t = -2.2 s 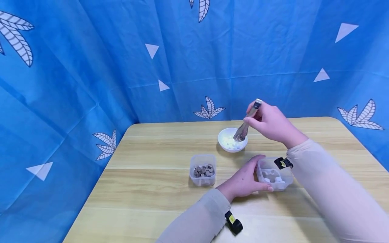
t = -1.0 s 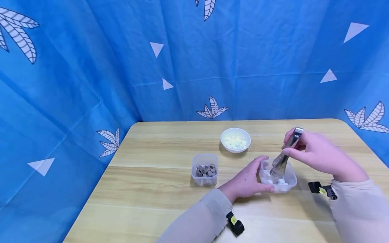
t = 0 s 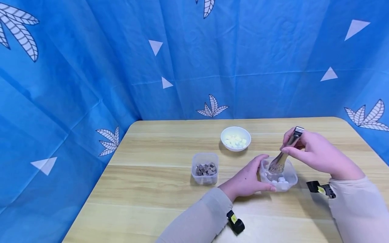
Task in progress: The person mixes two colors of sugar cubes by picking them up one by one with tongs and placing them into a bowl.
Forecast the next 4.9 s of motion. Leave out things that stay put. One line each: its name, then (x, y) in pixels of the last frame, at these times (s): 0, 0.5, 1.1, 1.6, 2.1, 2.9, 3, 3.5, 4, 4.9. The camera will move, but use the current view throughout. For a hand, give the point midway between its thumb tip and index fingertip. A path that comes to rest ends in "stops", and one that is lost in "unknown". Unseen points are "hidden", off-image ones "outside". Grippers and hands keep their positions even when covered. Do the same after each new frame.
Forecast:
metal tongs: (286, 151) (291, 139) (260, 114) (265, 117) (286, 142) (274, 156) (274, 156) (278, 153) (288, 151) (266, 117)
white sugar cube: (272, 171) (270, 159) (246, 133) hidden hidden hidden hidden hidden hidden hidden
white sugar cube: hidden hidden hidden hidden hidden hidden hidden hidden (272, 173) (251, 137)
right hand: (282, 148) (287, 135) (256, 110) (261, 113) (283, 136) (268, 155) (268, 155) (273, 151) (284, 148) (262, 113)

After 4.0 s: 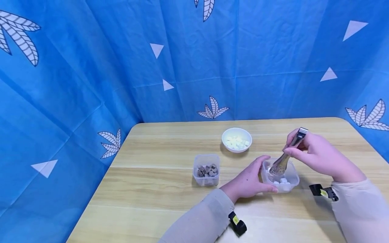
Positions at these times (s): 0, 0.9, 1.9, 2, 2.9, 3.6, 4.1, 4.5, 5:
metal tongs: (289, 152) (267, 118) (267, 121) (273, 124) (280, 160) (291, 151) (293, 138) (272, 117) (256, 115)
white sugar cube: (274, 174) (252, 138) hidden hidden hidden hidden hidden hidden hidden
white sugar cube: hidden hidden hidden hidden hidden (276, 172) (272, 158) (255, 137) (244, 135)
right hand: (285, 149) (263, 114) (263, 116) (269, 120) (274, 160) (286, 149) (289, 135) (267, 114) (252, 112)

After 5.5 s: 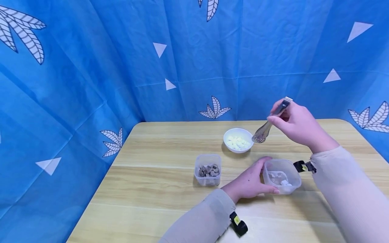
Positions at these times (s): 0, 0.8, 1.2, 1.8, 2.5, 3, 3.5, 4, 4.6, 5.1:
metal tongs: (272, 120) (284, 160) (293, 157) (282, 159) (282, 157) (292, 150) (286, 129) (262, 119) (272, 120) (290, 145)
white sugar cube: hidden hidden hidden hidden (273, 173) (275, 166) (263, 144) (249, 136) (246, 139) (246, 139)
right hand: (268, 117) (280, 159) (286, 155) (279, 157) (277, 157) (287, 150) (280, 128) (257, 116) (267, 117) (284, 143)

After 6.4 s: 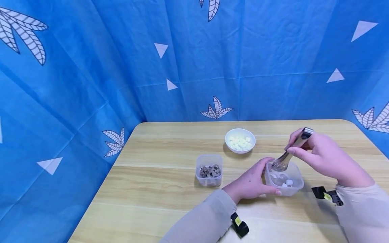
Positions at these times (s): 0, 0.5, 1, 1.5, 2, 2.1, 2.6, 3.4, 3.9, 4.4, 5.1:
metal tongs: (292, 149) (286, 129) (263, 118) (261, 121) (296, 148) (296, 155) (288, 164) (295, 154) (293, 135) (267, 120) (267, 121)
white sugar cube: (275, 168) (266, 148) (252, 136) (249, 138) hidden hidden hidden hidden hidden hidden hidden
white sugar cube: (284, 185) (284, 185) (284, 185) (284, 185) (284, 185) (284, 185) (282, 181) (277, 174) (271, 156) (251, 140) hidden
right hand: (288, 148) (280, 129) (258, 117) (257, 119) (289, 146) (289, 153) (282, 163) (290, 153) (287, 133) (262, 117) (262, 118)

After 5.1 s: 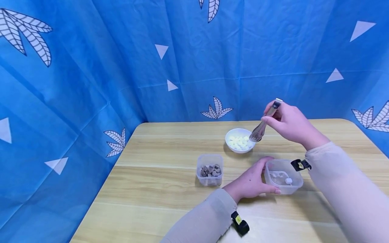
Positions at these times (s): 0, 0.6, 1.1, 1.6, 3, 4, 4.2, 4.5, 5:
metal tongs: (266, 120) (295, 140) (296, 157) (289, 160) (259, 117) (276, 122) (282, 121) (277, 122) (252, 131)
white sugar cube: (289, 181) (289, 181) (287, 179) (285, 177) (248, 136) hidden hidden hidden hidden
left hand: (277, 174) (276, 173) (275, 173) (276, 172) (276, 173) (274, 169) (269, 167) (253, 166) (205, 157)
right hand: (262, 117) (289, 137) (289, 156) (282, 159) (255, 114) (272, 117) (277, 116) (272, 118) (247, 127)

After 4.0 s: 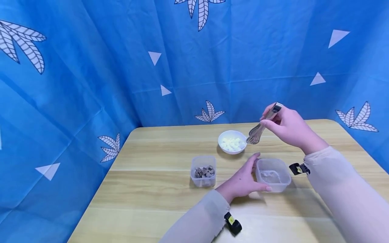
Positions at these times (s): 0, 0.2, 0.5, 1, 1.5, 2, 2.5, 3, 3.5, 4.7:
metal tongs: (264, 124) (270, 123) (264, 124) (242, 132) (218, 142) (211, 150) (207, 155) (209, 153) (225, 136) (234, 131)
brown sugar cube: hidden hidden hidden hidden hidden hidden hidden hidden (208, 153) (220, 145)
left hand: (264, 169) (259, 167) (243, 167) (198, 159) (192, 163) (195, 166) (198, 168) stops
right hand: (260, 119) (265, 119) (260, 120) (237, 129) (213, 139) (205, 148) (202, 156) (204, 154) (221, 134) (231, 127)

